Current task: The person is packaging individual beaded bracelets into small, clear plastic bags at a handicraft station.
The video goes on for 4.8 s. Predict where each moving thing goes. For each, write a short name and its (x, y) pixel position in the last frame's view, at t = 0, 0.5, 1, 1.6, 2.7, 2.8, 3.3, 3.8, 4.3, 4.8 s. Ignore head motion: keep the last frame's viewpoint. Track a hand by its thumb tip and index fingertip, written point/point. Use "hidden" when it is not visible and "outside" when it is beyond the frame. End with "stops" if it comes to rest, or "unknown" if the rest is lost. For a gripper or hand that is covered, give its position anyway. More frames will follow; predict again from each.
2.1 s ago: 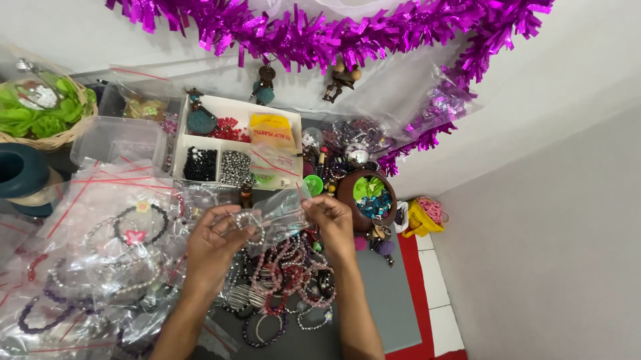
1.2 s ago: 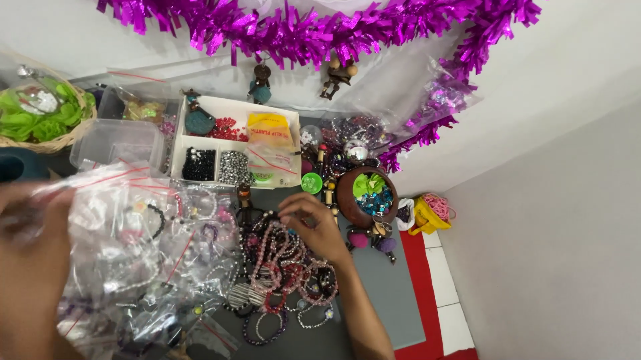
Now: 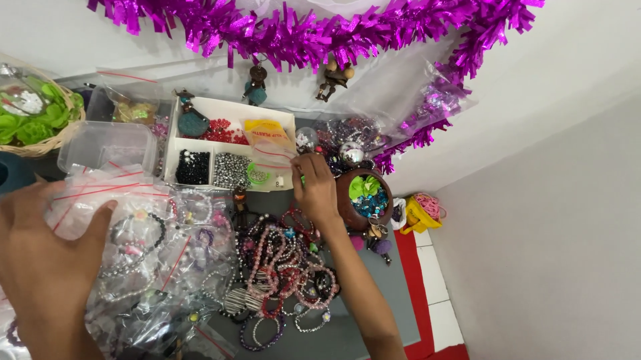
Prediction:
small clear zip bag: (272, 156) (272, 152) (272, 169) (262, 224) (267, 224) (262, 228) (259, 232) (260, 238) (266, 237) (244, 242)
left hand: (107, 205)/(62, 184) (162, 231)/(138, 209) (192, 248)/(188, 224) (265, 257)/(259, 247) (263, 253)/(263, 240) (258, 250)/(259, 238) (249, 246)/(251, 230) (258, 254)/(268, 226) (267, 270)/(278, 225) (250, 248)/(252, 215)
right hand: (295, 164)/(294, 164) (285, 162)/(285, 159) (288, 185)/(281, 180) (259, 252)/(271, 259) (261, 252)/(260, 250) (261, 250)/(264, 248) (279, 243)/(272, 245) (267, 251)/(256, 241) (268, 248)/(275, 226) (266, 246)/(266, 237)

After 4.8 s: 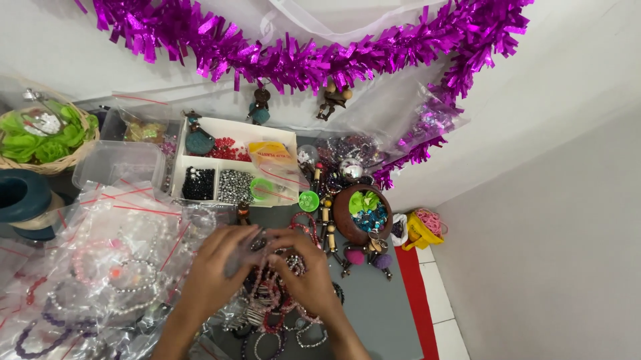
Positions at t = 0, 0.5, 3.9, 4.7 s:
small clear zip bag: (247, 253) (202, 226) (56, 269) (205, 245)
left hand: (253, 259)/(255, 227) (208, 240)/(191, 203) (88, 275)/(92, 242) (223, 258)/(205, 215)
right hand: (268, 256)/(268, 247) (235, 271)/(227, 235) (174, 300)/(154, 291) (310, 228)/(307, 229)

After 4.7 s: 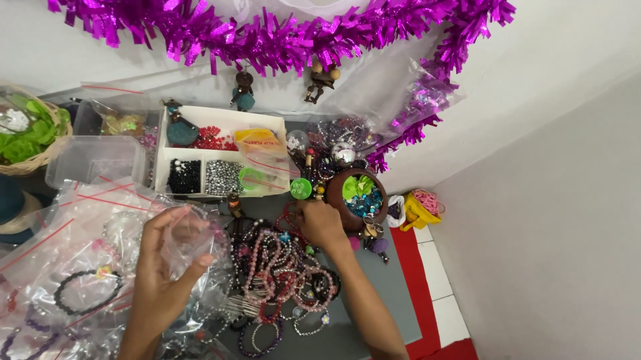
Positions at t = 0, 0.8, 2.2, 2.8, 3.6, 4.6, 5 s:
small clear zip bag: (190, 243) (233, 239) (240, 229) (245, 233) (241, 234) (241, 230) (236, 228)
red bead bracelet: (293, 216) (280, 219) (254, 227) (259, 228) (241, 236) (239, 242) (233, 241)
left hand: (211, 255)/(188, 211) (262, 257)/(227, 213) (254, 248)/(225, 201) (204, 227)/(242, 213) (222, 241)/(236, 233) (231, 245)/(243, 220) (223, 242)/(239, 217)
right hand: (304, 217)/(301, 218) (291, 211)/(288, 205) (269, 215)/(267, 214) (279, 207)/(279, 207) (279, 216)/(277, 210) (283, 215)/(278, 216) (283, 213)/(279, 215)

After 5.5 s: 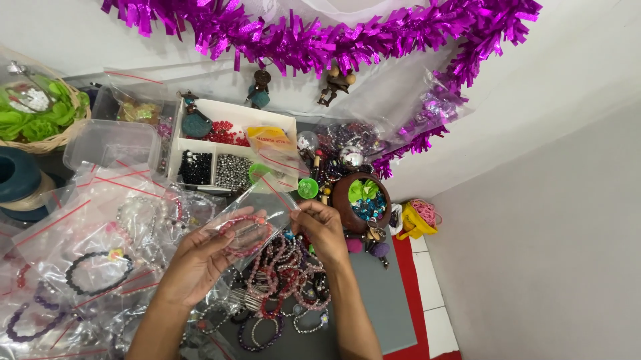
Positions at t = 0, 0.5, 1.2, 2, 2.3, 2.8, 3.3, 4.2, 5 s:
small clear zip bag: (250, 222) (249, 222) (250, 228) (250, 226) (254, 229) (256, 232) (258, 233) (255, 239) (111, 204)
red bead bracelet: (244, 235) (245, 236) (245, 240) (245, 238) (250, 240) (255, 242) (257, 244) (258, 248) (114, 209)
left hand: (235, 234)/(251, 211) (235, 237)/(250, 211) (235, 239)/(252, 218) (235, 240)/(252, 216) (239, 240)/(253, 215) (243, 243)/(261, 220) (245, 244)/(262, 219) (260, 245)/(252, 215) (102, 204)/(61, 172)
right hand: (292, 213)/(291, 218) (289, 208)/(287, 213) (285, 210)/(286, 219) (288, 208)/(285, 210) (289, 204)/(286, 206) (286, 201)/(282, 202) (280, 195)/(279, 197) (266, 226)/(267, 223) (300, 209)/(304, 206)

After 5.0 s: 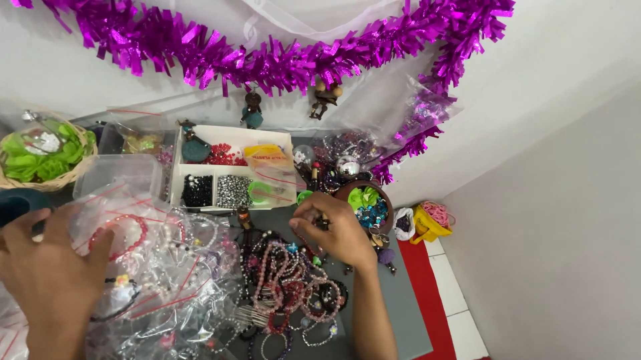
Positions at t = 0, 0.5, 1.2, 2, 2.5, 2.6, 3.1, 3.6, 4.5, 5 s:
red bead bracelet: (118, 236) (131, 232) (127, 233) stops
small clear zip bag: hidden hidden (271, 175) (268, 169) (269, 229) (261, 236) (261, 244) (268, 244) (229, 242) (236, 245)
silver bracelet with blue butterfly: (285, 254) (285, 254) (285, 254) (285, 254) hidden hidden hidden hidden (290, 250) (287, 232)
left hand: (108, 233)/(68, 206) (126, 225)/(114, 207) (213, 268)/(210, 247) (213, 270)/(214, 252) (258, 266)/(251, 251) (261, 263)/(256, 252) (250, 260)/(250, 248) (275, 276)/(265, 221) (245, 255)/(225, 215) (252, 261)/(232, 219)
right hand: (290, 222)/(294, 219) (290, 228)/(293, 225) (268, 194)/(281, 177) (274, 186)/(278, 186) (266, 247)/(272, 253) (257, 260)/(264, 262) (264, 254)/(266, 255) (286, 235)/(279, 234) (294, 254)/(293, 244) (302, 235)/(299, 221)

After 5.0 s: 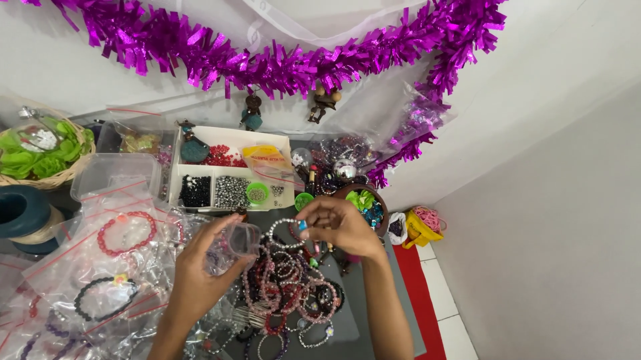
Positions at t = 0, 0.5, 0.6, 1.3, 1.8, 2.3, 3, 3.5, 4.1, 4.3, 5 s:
small clear zip bag: (234, 246) (241, 248) (242, 247) (243, 250) (252, 268) (269, 278) (265, 280) (242, 283) (229, 300) (226, 306) (245, 287)
silver bracelet with blue butterfly: (286, 233) (283, 222) (289, 219) (296, 208) (303, 212) (289, 218) (282, 233) (275, 222) (299, 192) (298, 196) (288, 204)
left hand: (250, 262)/(232, 219) (254, 261)/(239, 218) (254, 261)/(239, 218) (255, 265)/(239, 222) (259, 289)/(255, 237) (279, 288)/(271, 238) (280, 288)/(283, 246) (254, 276)/(262, 239) (238, 309)/(252, 286) (236, 328)/(246, 279) (259, 292)/(264, 248)
right hand: (301, 236)/(298, 222) (293, 228)/(291, 207) (292, 224)/(292, 207) (336, 196)/(301, 176) (347, 192)/(310, 177) (336, 201)/(295, 183) (342, 230)/(299, 230) (290, 233)/(283, 186) (306, 190)/(302, 174) (302, 196)/(301, 177) (300, 202)/(291, 184)

